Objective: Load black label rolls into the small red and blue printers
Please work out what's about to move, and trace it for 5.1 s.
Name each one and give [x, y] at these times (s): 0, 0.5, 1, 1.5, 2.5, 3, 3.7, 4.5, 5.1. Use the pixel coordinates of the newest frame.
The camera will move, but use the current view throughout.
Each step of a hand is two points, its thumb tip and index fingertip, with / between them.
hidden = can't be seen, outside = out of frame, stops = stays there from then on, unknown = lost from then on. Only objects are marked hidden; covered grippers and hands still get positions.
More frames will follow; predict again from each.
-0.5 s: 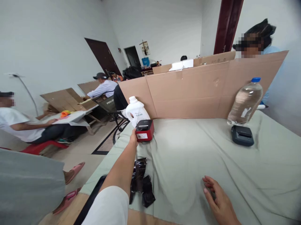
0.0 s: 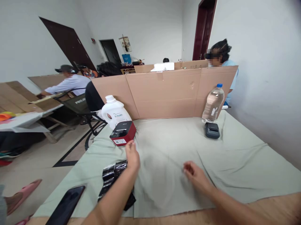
small dark blue label printer: [212, 131] [211, 128] [169, 169] [170, 169] [175, 179] [175, 178] [172, 176] [174, 178] [173, 180]
small white label roll: hidden hidden hidden hidden [167, 166] [167, 166] [167, 166] [175, 171] [166, 176]
right hand: [186, 166]/[185, 162] [204, 133]/[216, 127] [169, 185]/[176, 164] [175, 172]/[179, 157] [183, 164]/[184, 161] [183, 161]/[183, 162] [180, 163]/[178, 161] [181, 164]/[178, 162] [177, 170]/[174, 162]

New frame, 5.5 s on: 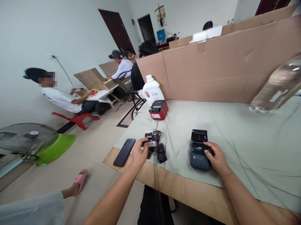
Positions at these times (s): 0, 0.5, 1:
left hand: [146, 144]/[149, 141] [148, 152]/[150, 152] [157, 135]/[161, 132]

